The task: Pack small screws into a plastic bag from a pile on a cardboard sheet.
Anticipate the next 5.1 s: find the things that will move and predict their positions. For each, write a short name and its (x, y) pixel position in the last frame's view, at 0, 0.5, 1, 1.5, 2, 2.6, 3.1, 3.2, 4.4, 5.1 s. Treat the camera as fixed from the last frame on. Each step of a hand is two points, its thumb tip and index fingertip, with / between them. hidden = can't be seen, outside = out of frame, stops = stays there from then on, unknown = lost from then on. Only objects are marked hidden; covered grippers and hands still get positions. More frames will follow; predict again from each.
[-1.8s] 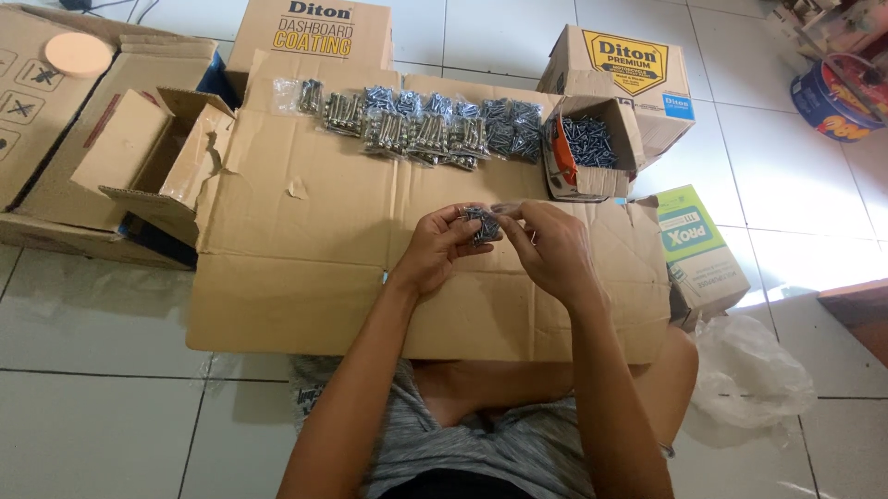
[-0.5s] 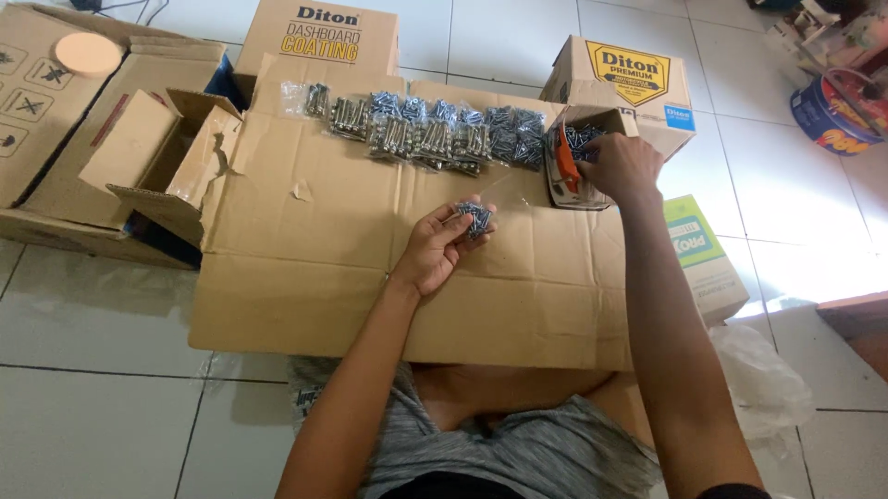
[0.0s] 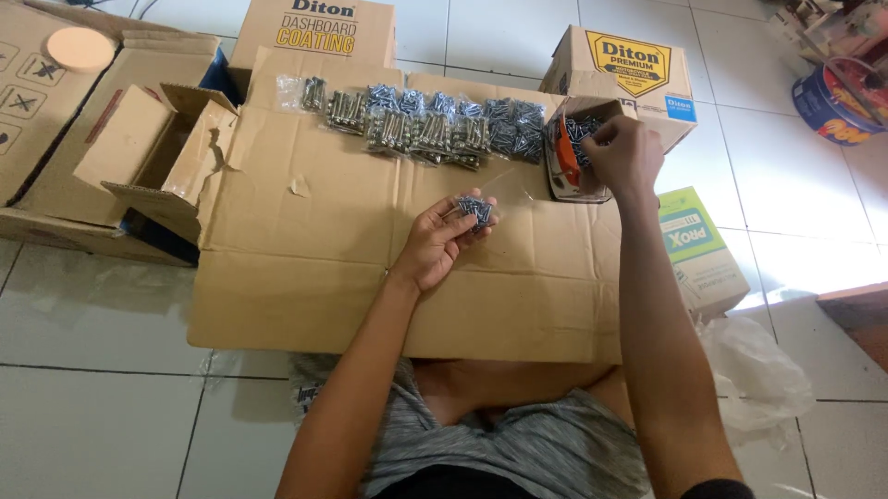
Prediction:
right hand: (589, 142)/(594, 141) (544, 190)/(546, 174) (510, 223)/(500, 216) (502, 217)/(497, 209) (504, 220)/(491, 210) (492, 238)/(492, 216) (493, 230)/(491, 215) (492, 227)/(489, 215) (505, 208)/(502, 184) (521, 232)/(520, 200)

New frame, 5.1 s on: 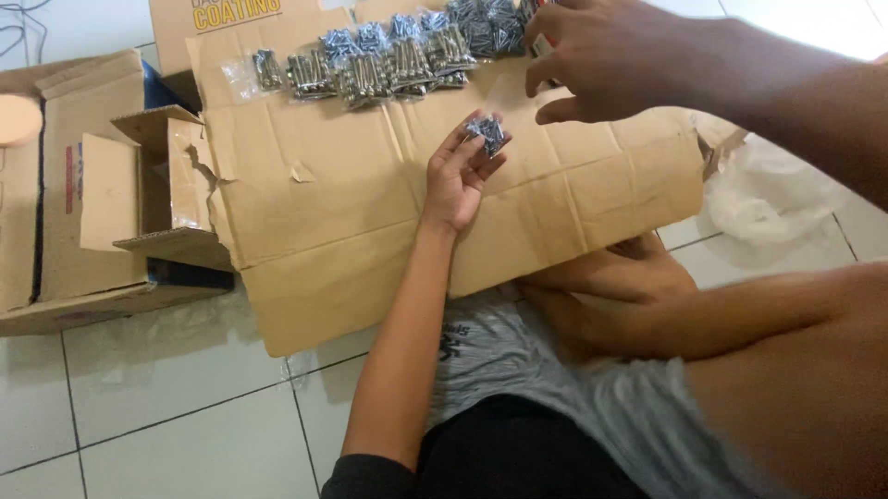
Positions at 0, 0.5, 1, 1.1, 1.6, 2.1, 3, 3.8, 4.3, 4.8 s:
small clear plastic bag of screws: (487, 132) (503, 125) (474, 111) (472, 117) (475, 114) (480, 114) stops
left hand: (481, 139)/(480, 113) (493, 131)/(495, 106) (466, 123)/(468, 105) (463, 131)/(464, 113) (465, 132)/(465, 112) (472, 129)/(471, 110) (472, 126)/(465, 103) (468, 125)/(466, 104) stops
right hand: (546, 123)/(532, 90) (554, 117)/(514, 112) (564, 38)/(506, 54) (575, 5)/(520, 16) (571, 14)/(573, 4) outside (505, 85)/(508, 74) (501, 107)/(483, 106) (496, 103)/(481, 101) (494, 102)/(480, 104)

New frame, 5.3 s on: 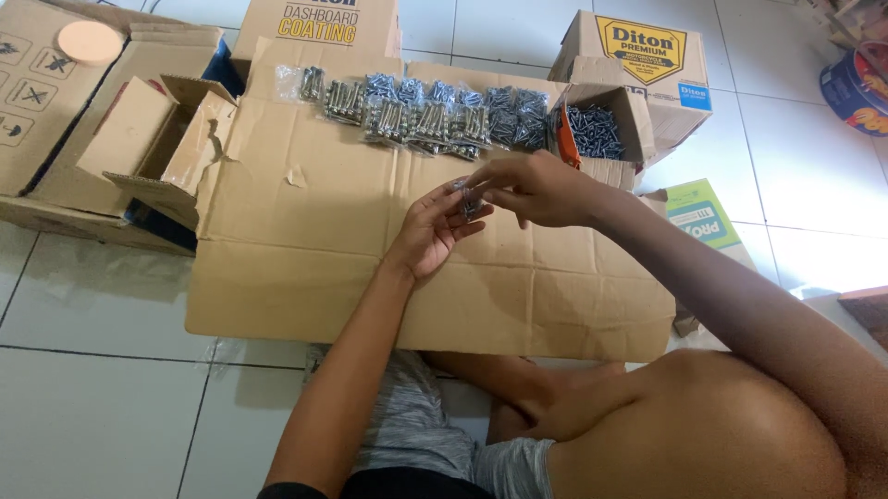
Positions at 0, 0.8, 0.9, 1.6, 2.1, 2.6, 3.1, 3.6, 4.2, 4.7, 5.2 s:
small clear plastic bag of screws: (470, 197) (470, 191) (464, 188) (451, 176) (468, 185) (467, 187) stops
left hand: (459, 193)/(470, 180) (455, 193)/(464, 180) (451, 192)/(459, 173) (437, 183)/(444, 168) (456, 194)/(466, 179) (456, 192)/(465, 180) (456, 190)/(463, 180) (454, 189)/(461, 179) (453, 190)/(460, 181) (454, 187)/(460, 180) (461, 195)/(461, 180)
right hand: (487, 193)/(467, 186) (499, 172)/(485, 154) (517, 144)/(506, 121) (611, 149)/(611, 147) (586, 104)/(585, 103) (500, 163)/(496, 159) (486, 185)/(461, 179) (477, 187)/(454, 186) (470, 186)/(465, 180) (469, 180)/(469, 174) (482, 182)/(471, 177)

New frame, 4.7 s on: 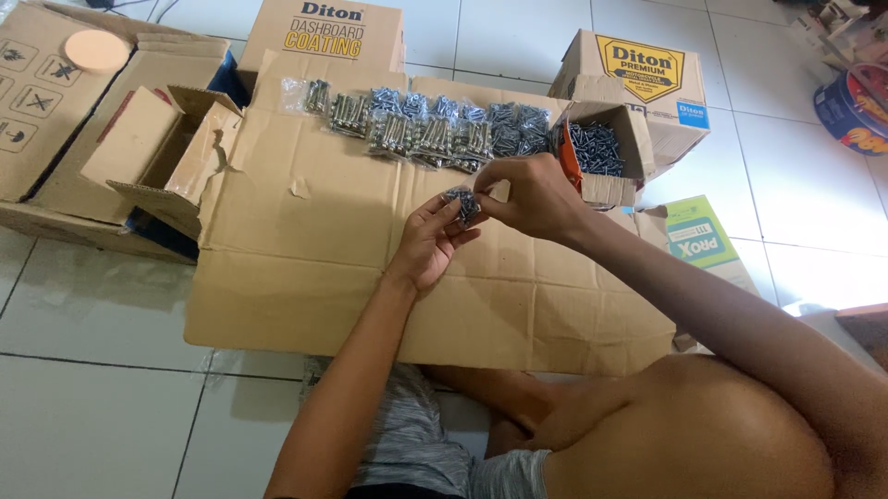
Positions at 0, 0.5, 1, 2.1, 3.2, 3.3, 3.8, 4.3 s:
right hand: (474, 195)/(474, 189) (486, 197)/(476, 192) (475, 204)/(463, 198) (482, 201)/(469, 195) (474, 198)/(476, 190) (476, 201)/(472, 195) (467, 202)/(464, 200) (470, 210)/(464, 206)

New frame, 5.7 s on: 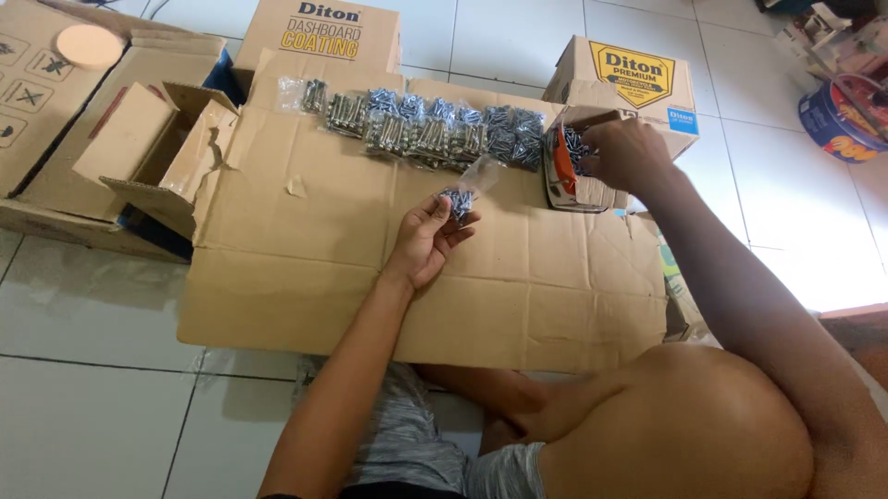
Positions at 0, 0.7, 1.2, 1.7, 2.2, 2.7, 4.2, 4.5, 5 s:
small clear plastic bag of screws: (463, 197) (466, 204) (469, 205) (465, 205) (471, 218) stops
left hand: (446, 201)/(457, 192) (450, 204)/(462, 196) (455, 211)/(466, 198) (455, 207)/(463, 194) (465, 212)/(474, 200) (472, 220)/(476, 206) (463, 214)/(469, 198) stops
right hand: (583, 166)/(582, 154) (587, 156)/(597, 152) (522, 136)/(524, 137) (499, 169)/(494, 166) (484, 209)/(484, 195) (489, 214)/(476, 198) (487, 191)/(489, 180) (506, 211)/(480, 196) (485, 219)/(464, 200)

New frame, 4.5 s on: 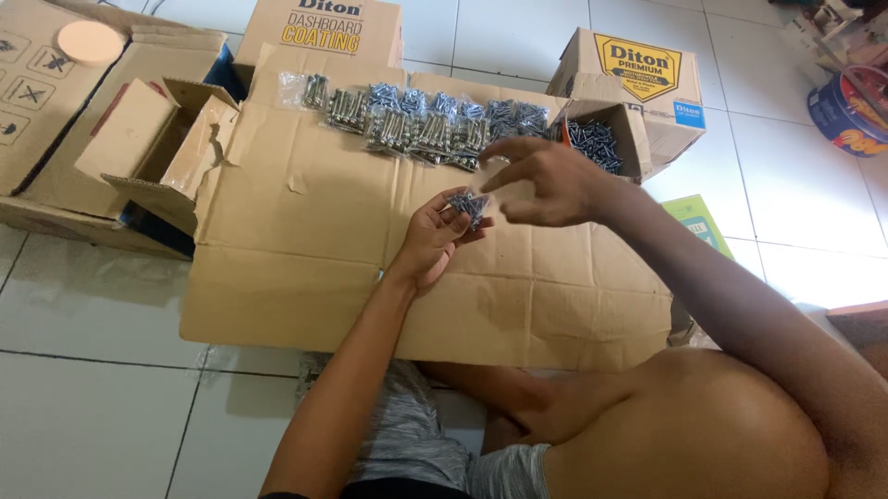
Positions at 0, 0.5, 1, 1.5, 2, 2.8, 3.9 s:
small clear plastic bag of screws: (470, 205) (472, 210) (472, 211) (459, 190) (468, 198) (472, 206) (477, 218)
left hand: (468, 213)/(469, 190) (470, 215)/(472, 191) (470, 215)/(473, 194) (451, 202)/(458, 184) (466, 214)/(465, 193) (472, 217)/(470, 191) (477, 224)/(478, 200)
right hand: (508, 207)/(481, 192) (487, 216)/(466, 197) (486, 220)/(464, 197) (595, 167)/(592, 159) (597, 167)/(602, 160) (575, 127)/(563, 122) (481, 210)/(479, 201)

